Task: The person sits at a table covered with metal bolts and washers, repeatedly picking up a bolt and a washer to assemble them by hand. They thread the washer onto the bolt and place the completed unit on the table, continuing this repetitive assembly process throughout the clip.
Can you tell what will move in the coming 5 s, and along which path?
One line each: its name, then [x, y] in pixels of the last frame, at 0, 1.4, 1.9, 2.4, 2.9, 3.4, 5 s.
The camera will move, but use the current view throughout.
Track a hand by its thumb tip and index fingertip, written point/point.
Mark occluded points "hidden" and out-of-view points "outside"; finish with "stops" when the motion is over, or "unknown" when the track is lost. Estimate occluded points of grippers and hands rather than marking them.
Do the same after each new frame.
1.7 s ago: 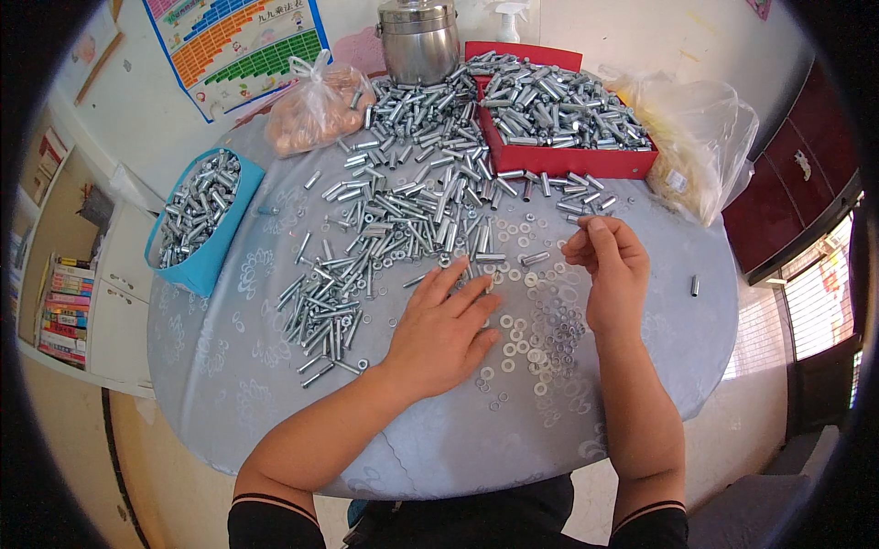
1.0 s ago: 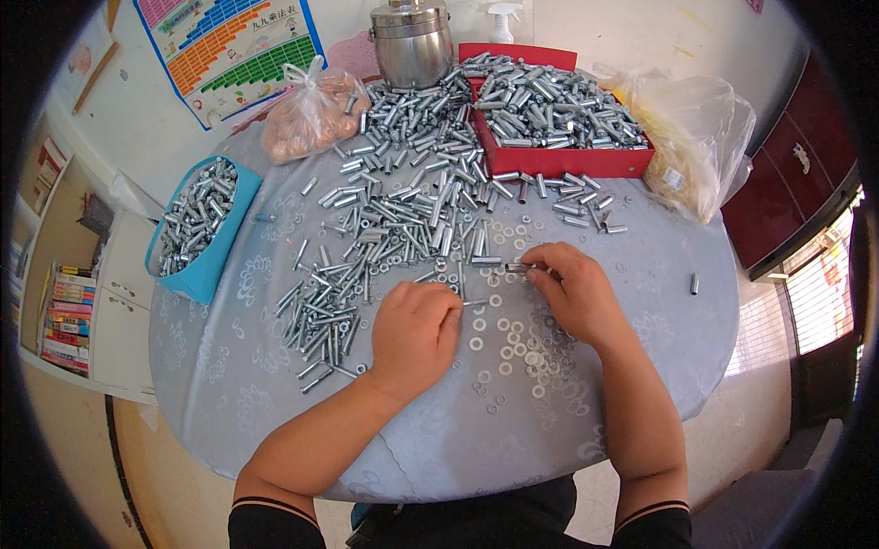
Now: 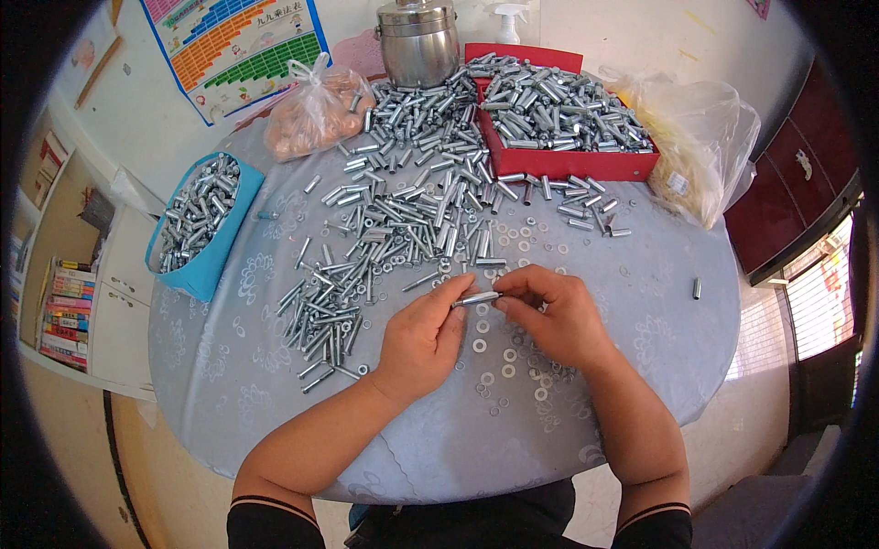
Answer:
metal anchor sleeve: [478, 298] [469, 290] [475, 291] [478, 295] [424, 267] [470, 292] [452, 281]
steel bolt: [457, 303] [451, 296] [456, 296] [458, 299] [406, 274] [452, 298] [435, 282]
flat washer: hidden hidden [496, 285] [493, 293] [439, 264] [486, 287] [469, 278]
left hand: [463, 313]/[468, 278] [451, 307]/[452, 288] [457, 309]/[459, 293] [456, 308]/[459, 290] [410, 281]/[413, 265] [450, 309]/[452, 292] [433, 293]/[437, 278]
right hand: [507, 304]/[504, 288] [511, 301]/[513, 290] [502, 296]/[505, 286] [500, 298]/[497, 286] [472, 371]/[470, 367] [503, 290]/[505, 282] [503, 289]/[503, 278]

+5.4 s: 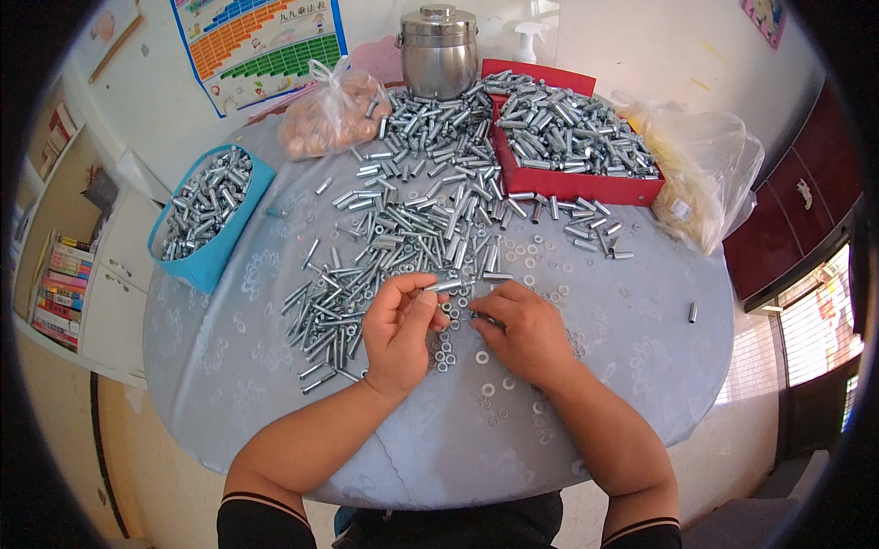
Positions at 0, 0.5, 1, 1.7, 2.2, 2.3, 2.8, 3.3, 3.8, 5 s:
metal anchor sleeve: [449, 284] [469, 294] [477, 300] [481, 304] [483, 305] [482, 305] [482, 307] [484, 307] [486, 311] [531, 283]
steel bolt: [431, 288] [450, 296] [459, 301] [462, 305] [464, 305] [463, 306] [464, 307] [465, 309] [467, 312] hidden
flat washer: [463, 281] [484, 293] [491, 298] [496, 304] [498, 305] [496, 304] [498, 307] [500, 307] hidden hidden
left hand: [428, 296]/[433, 281] [448, 305]/[454, 289] [457, 312]/[463, 295] [459, 314]/[468, 297] [461, 315]/[468, 298] [460, 315]/[468, 298] [460, 318]/[466, 301] [462, 320]/[468, 303] [464, 323]/[469, 304] [446, 303]/[446, 278]
right hand: [481, 324]/[481, 309] [504, 304]/[510, 291] [497, 309]/[501, 293] [507, 308]/[507, 302] [506, 307]/[506, 299] [505, 311]/[506, 304] [502, 317]/[504, 303] [507, 310]/[505, 303] [504, 315]/[503, 307] [556, 286]/[542, 267]

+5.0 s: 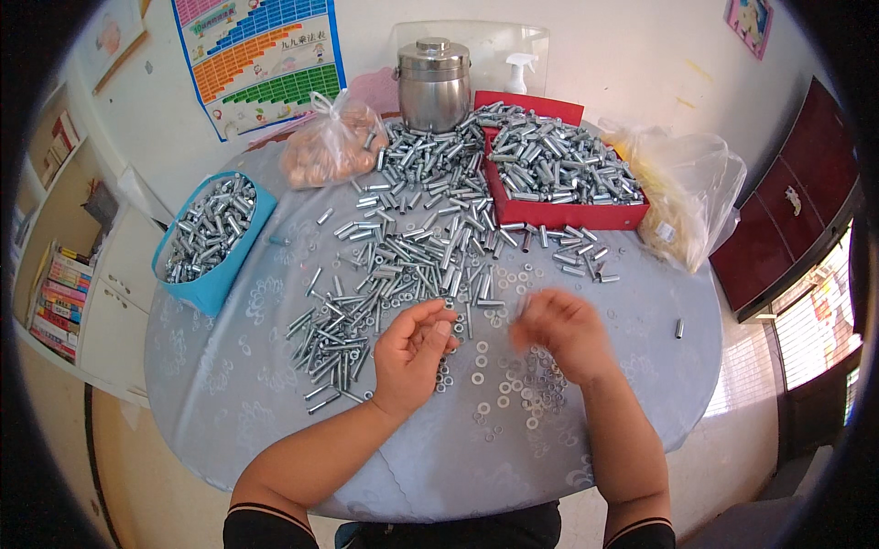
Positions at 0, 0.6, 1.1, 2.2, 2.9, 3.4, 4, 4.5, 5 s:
metal anchor sleeve: [490, 302] [490, 302] [490, 302] [500, 317] [515, 310] [496, 325] [482, 328] [481, 332] [474, 325]
steel bolt: [468, 321] [468, 321] [468, 321] [470, 332] [454, 334] [459, 323] [464, 328] [464, 331] [456, 328]
left hand: [443, 328]/[443, 305] [441, 325]/[444, 303] [433, 323]/[435, 306] [459, 349]/[459, 336] [454, 342]/[452, 330] [444, 331]/[446, 310] [459, 340]/[459, 315] [462, 346]/[464, 324] [455, 339]/[458, 322]
right hand: [545, 310]/[532, 293] [550, 290]/[534, 285] [571, 281]/[557, 281] [518, 328]/[518, 321] [522, 323]/[519, 306] [508, 338]/[503, 321] [500, 339]/[501, 321] [499, 337]/[499, 336] [510, 367]/[509, 356]

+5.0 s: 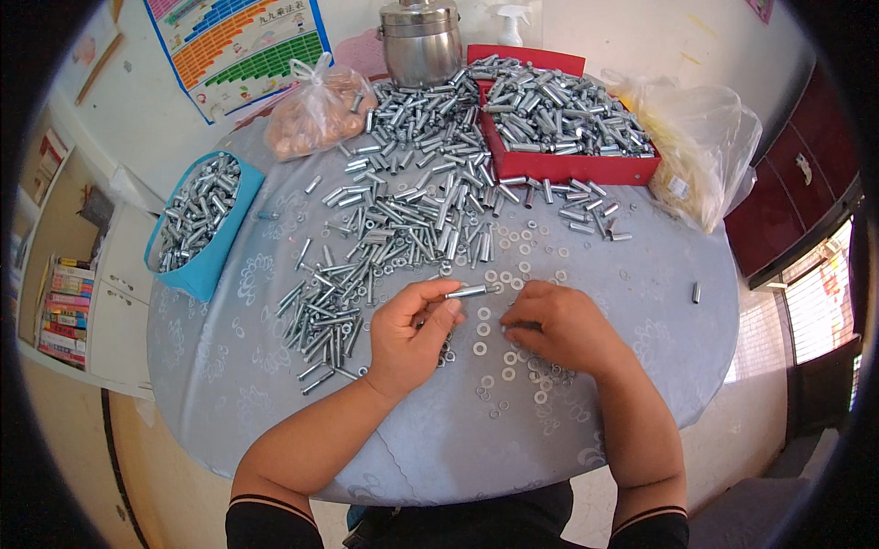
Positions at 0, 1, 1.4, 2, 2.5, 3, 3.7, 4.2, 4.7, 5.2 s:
metal anchor sleeve: [472, 291] [486, 301] [463, 281] [457, 276] [476, 292] [480, 297] [418, 261] [437, 271] [468, 289] [478, 298]
steel bolt: [452, 295] [465, 305] [445, 289] [440, 285] [456, 298] [460, 301] [404, 270] [419, 280] [448, 292] [458, 300]
flat washer: hidden [501, 298] [477, 276] [470, 270] [489, 289] [495, 294] [431, 255] [451, 267] [483, 287] [495, 296]
hex nut: hidden hidden hidden hidden hidden hidden hidden [467, 321] [496, 286] [502, 295]
left hand: [453, 307]/[455, 287] [461, 316]/[467, 296] [445, 300]/[447, 281] [440, 295]/[441, 278] [454, 309]/[458, 289] [456, 312]/[463, 293] [405, 278]/[407, 262] [423, 286]/[427, 270] [447, 303]/[453, 283] [455, 309]/[461, 291]
right hand: [515, 335]/[514, 324] [500, 310]/[503, 293] [519, 350]/[514, 341] [502, 370]/[497, 366] [510, 291]/[510, 286] [506, 301]/[501, 285] [470, 359]/[468, 341] [474, 333]/[476, 317] [500, 297]/[500, 279] [501, 296]/[503, 297]

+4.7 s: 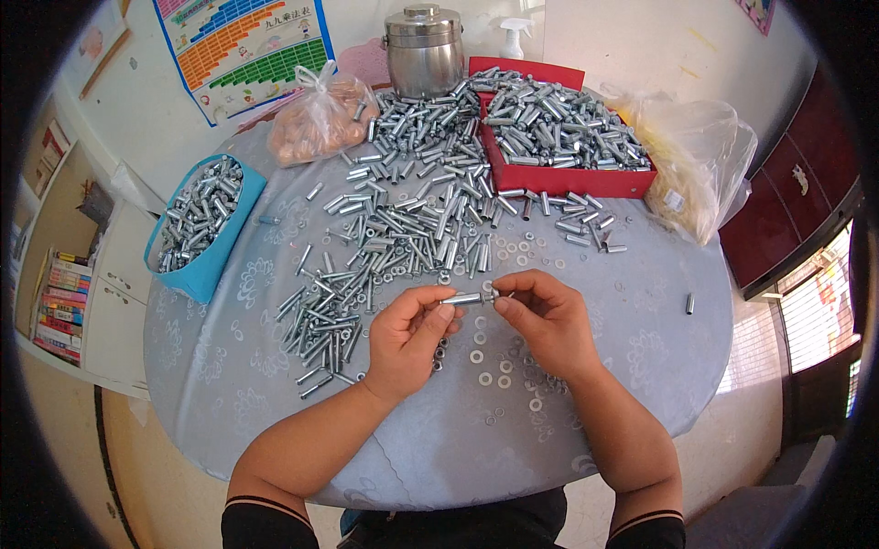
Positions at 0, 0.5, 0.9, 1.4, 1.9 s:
right hand: [498, 306]/[498, 289] [499, 305]/[501, 306] [500, 302]/[497, 302] [497, 307]/[500, 314] [497, 302]/[498, 311]

